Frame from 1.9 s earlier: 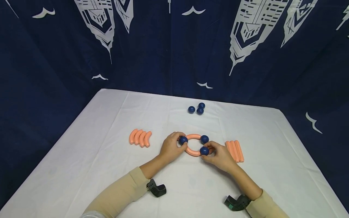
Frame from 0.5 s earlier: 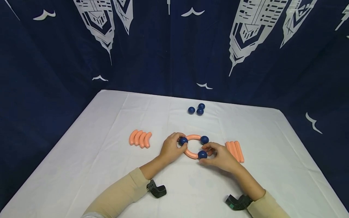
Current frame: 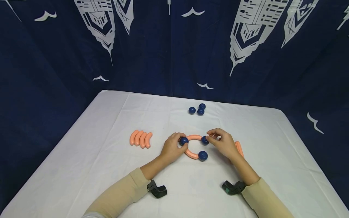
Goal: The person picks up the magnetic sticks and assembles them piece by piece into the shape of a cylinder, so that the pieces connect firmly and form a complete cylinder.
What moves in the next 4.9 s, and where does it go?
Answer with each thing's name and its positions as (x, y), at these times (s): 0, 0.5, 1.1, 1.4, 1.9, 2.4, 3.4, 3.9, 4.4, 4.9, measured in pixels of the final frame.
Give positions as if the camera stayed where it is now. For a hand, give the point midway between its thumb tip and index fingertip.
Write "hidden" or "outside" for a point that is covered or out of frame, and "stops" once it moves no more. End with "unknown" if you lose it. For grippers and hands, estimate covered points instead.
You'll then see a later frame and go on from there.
left hand: (190, 141) (191, 139) (191, 136) (194, 137) (195, 138) (190, 156) (183, 148) (185, 145) (183, 143) (161, 137)
right hand: (210, 136) (202, 138) (206, 144) (205, 149) (199, 142) (194, 139) (204, 145) stops

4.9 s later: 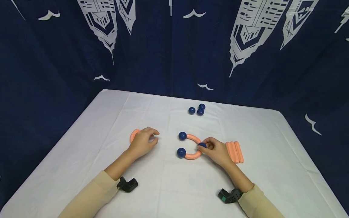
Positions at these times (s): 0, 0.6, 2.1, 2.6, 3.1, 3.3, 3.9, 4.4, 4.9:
curved orange magnetic stick: (148, 139) (149, 138) (162, 144) (170, 143) (173, 140) (174, 140) (176, 139) stops
left hand: (162, 137) (154, 136) (167, 144) (175, 142) (178, 140) (179, 140) stops

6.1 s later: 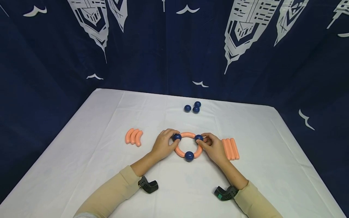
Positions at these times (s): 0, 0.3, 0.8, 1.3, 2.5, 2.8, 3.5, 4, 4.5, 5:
straight orange magnetic stick: (235, 148) (235, 148) (235, 148) hidden (236, 148) (237, 147) (232, 144) (218, 146) (204, 146) (196, 145)
right hand: (202, 139) (202, 138) (204, 140) (221, 140) (240, 145) (240, 146) (235, 142) (220, 143) (206, 143) (200, 144)

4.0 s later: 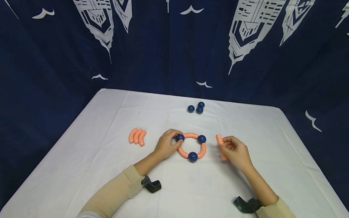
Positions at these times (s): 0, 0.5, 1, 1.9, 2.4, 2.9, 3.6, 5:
curved orange magnetic stick: (183, 153) (183, 153) (182, 152) (183, 152) (183, 152) (183, 153) hidden (181, 136)
straight orange magnetic stick: (221, 147) (207, 147) (199, 146) (197, 147) (197, 147) (197, 147) (197, 148) (186, 140)
left hand: (186, 137) (186, 137) (186, 137) (186, 137) (186, 138) (187, 137) (201, 156) (188, 148)
right hand: (224, 144) (210, 144) (203, 144) (200, 148) (198, 151) (203, 149) (209, 137) (205, 143)

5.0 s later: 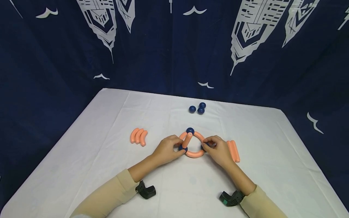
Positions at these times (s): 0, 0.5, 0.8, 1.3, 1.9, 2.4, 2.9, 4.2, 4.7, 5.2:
curved orange magnetic stick: (182, 136) (186, 134) (188, 133) stops
straight orange magnetic stick: (187, 140) (184, 137) stops
straight orange magnetic stick: (236, 151) (236, 151) (236, 151) (236, 151) (236, 151) (235, 151) (235, 150) (240, 149) (236, 146) (226, 146)
left hand: (189, 148) (186, 144) stops
right hand: (206, 143) (205, 147) (204, 149) (203, 150) (214, 146) (229, 145) (237, 146) (243, 149) (238, 144) (229, 145)

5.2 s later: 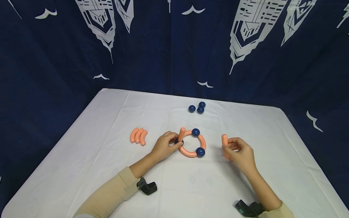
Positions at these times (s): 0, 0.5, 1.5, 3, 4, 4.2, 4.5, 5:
curved orange magnetic stick: (188, 133) (188, 133) (188, 132) (188, 133) (188, 134) (188, 135) (190, 136) (194, 137)
straight orange magnetic stick: (225, 145) (216, 144) (205, 142) (204, 144) (199, 147) (197, 148) (195, 149) (190, 150)
right hand: (228, 144) (221, 143) (210, 142) (204, 151) (199, 155) (198, 157) (196, 158) (193, 159)

